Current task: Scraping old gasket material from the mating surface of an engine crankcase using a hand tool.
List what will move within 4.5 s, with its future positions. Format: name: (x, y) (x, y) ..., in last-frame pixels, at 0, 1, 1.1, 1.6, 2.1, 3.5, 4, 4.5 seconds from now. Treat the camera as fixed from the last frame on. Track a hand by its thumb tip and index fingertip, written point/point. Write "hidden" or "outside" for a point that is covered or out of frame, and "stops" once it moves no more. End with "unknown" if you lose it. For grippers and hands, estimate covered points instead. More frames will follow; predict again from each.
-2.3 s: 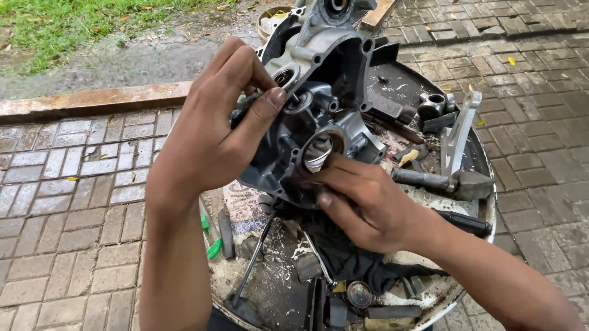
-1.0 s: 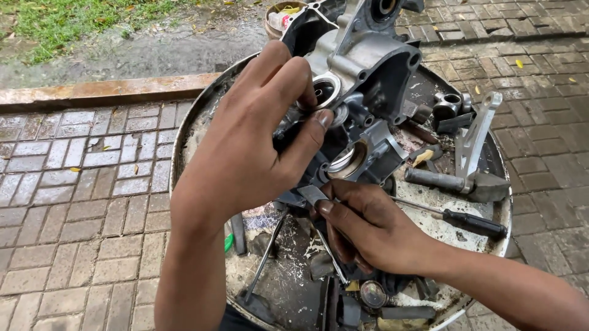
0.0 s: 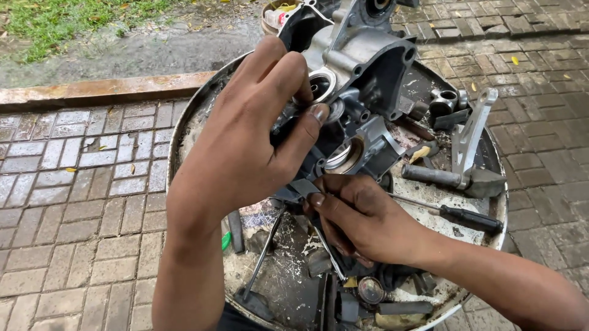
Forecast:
grey aluminium crankcase half: (344, 99) (340, 97) (339, 97) (339, 97) (341, 97) (331, 94) stops
flat dark metal scraper blade: (309, 191) (316, 197) (316, 199) (314, 189) (319, 196) (330, 184) (327, 183) (320, 178)
left hand: (321, 112)/(298, 110) (317, 109)/(296, 107) (316, 110)/(295, 106) (318, 109)/(294, 107) (320, 109)/(295, 107) (311, 91)/(289, 94) stops
right hand: (309, 192)/(328, 242) (321, 201)/(327, 238) (320, 204)/(316, 226) (318, 200)/(316, 216) (304, 196)/(314, 199) (331, 203)/(323, 185) (333, 193)/(324, 189) (328, 199)/(320, 191)

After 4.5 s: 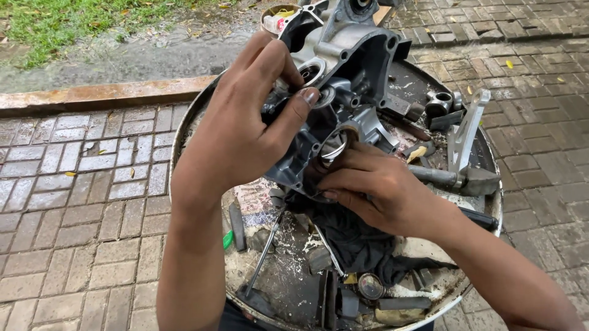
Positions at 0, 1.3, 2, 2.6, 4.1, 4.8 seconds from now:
grey aluminium crankcase half: (331, 90) (333, 95) (334, 94) (332, 93) (364, 95) (361, 98)
flat dark metal scraper blade: (320, 175) (320, 171) (324, 183) (358, 200) (401, 127) (414, 170)
left hand: (313, 90)/(292, 94) (314, 88)/(291, 93) (314, 90)/(291, 94) (315, 89)/(292, 95) (340, 170)/(337, 99) (345, 167)/(333, 98)
right hand: (328, 194)/(321, 187) (324, 180)/(323, 174) (302, 191)/(296, 193) (347, 225)/(350, 230) (365, 128)/(370, 127) (398, 196)/(407, 202)

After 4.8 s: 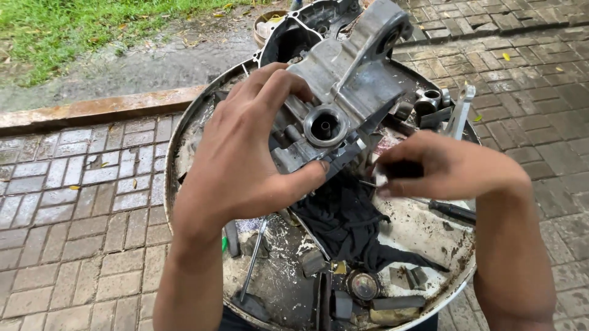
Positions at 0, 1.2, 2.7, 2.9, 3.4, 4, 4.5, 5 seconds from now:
grey aluminium crankcase half: (333, 103) (329, 93) (319, 93) (316, 93) (318, 93) (321, 96) (315, 94) (312, 93)
flat dark metal scraper blade: (398, 170) (315, 191) (312, 195) (308, 194) (310, 189) (309, 194) (307, 190) (300, 192)
left hand: (320, 171)/(308, 104) (318, 147)/(299, 91) (311, 144)/(291, 92) (309, 141)/(284, 87) (310, 147)/(287, 91) (312, 146)/(288, 91) (307, 145)/(283, 92) (305, 141)/(281, 89)
right hand: (383, 196)/(393, 202) (317, 199)/(315, 204) (315, 205)/(312, 210) (313, 203)/(311, 203) (315, 195)/(317, 199) (312, 200)/(315, 207) (313, 190)/(316, 194) (301, 200)/(290, 187)

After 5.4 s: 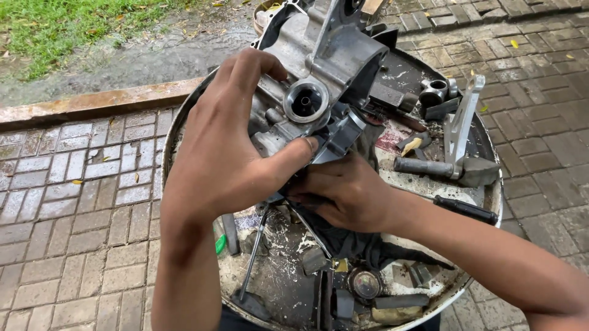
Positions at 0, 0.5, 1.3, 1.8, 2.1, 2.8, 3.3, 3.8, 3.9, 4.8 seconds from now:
grey aluminium crankcase half: (317, 90) (305, 88) (310, 85) (314, 87) (307, 85) (304, 84) (302, 84) (300, 85) (301, 86) (290, 83)
flat dark metal scraper blade: (304, 198) (325, 228) (293, 195) (290, 204) (295, 212) (291, 199) (288, 206) (301, 215) (302, 212) (311, 195)
left hand: (306, 144)/(281, 84) (294, 140)/(274, 82) (299, 136)/(278, 80) (306, 140)/(279, 81) (296, 137)/(274, 78) (295, 133)/(270, 73) (294, 119)/(267, 75) (296, 123)/(270, 72) (299, 128)/(271, 71) (261, 114)/(245, 73)
right hand: (296, 197)/(294, 193) (316, 282)/(309, 235) (299, 203)/(288, 189) (297, 209)/(287, 197) (303, 213)/(295, 207) (297, 213)/(286, 193) (293, 216)/(283, 204) (287, 227)/(284, 218) (291, 222)/(288, 213) (303, 206)/(303, 191)

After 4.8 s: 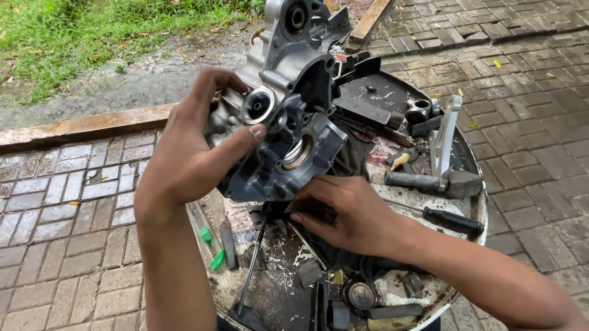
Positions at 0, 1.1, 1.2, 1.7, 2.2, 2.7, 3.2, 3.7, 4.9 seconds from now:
grey aluminium crankcase half: (282, 107) (289, 113) (288, 113) (283, 108) (285, 105) (275, 99) (274, 90) stops
flat dark metal scraper blade: (304, 207) (343, 127) (342, 126) (343, 126) (350, 136) (359, 119) (366, 106) (352, 132) (355, 142)
left hand: (255, 134)/(242, 98) (272, 140)/(251, 101) (272, 139)/(252, 102) (255, 127)/(242, 98) (248, 115)/(243, 91) (275, 107)/(248, 108) (281, 130)/(246, 90) (277, 115)/(240, 95) (277, 114)/(241, 94)
right hand: (297, 218)/(296, 204) (343, 133)/(346, 128) (340, 134)/(344, 130) (346, 132)/(343, 127) (348, 147)/(343, 145) (362, 133)/(356, 126) (370, 124)/(371, 110) (357, 141)/(357, 138) (352, 144)/(354, 146)

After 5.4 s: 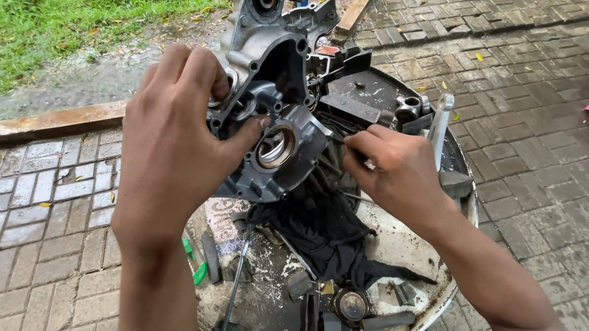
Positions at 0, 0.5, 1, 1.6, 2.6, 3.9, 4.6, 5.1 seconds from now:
flat dark metal scraper blade: (342, 142) (340, 145) (338, 152) (339, 149) (348, 139) (341, 138) (354, 142) (340, 127)
right hand: (341, 150)/(347, 150) (339, 153)/(347, 155) (337, 156)/(346, 160) (340, 156)/(351, 161) (355, 149)/(366, 150) (350, 148)/(350, 143) (331, 150)/(349, 143) (325, 144)/(328, 154)

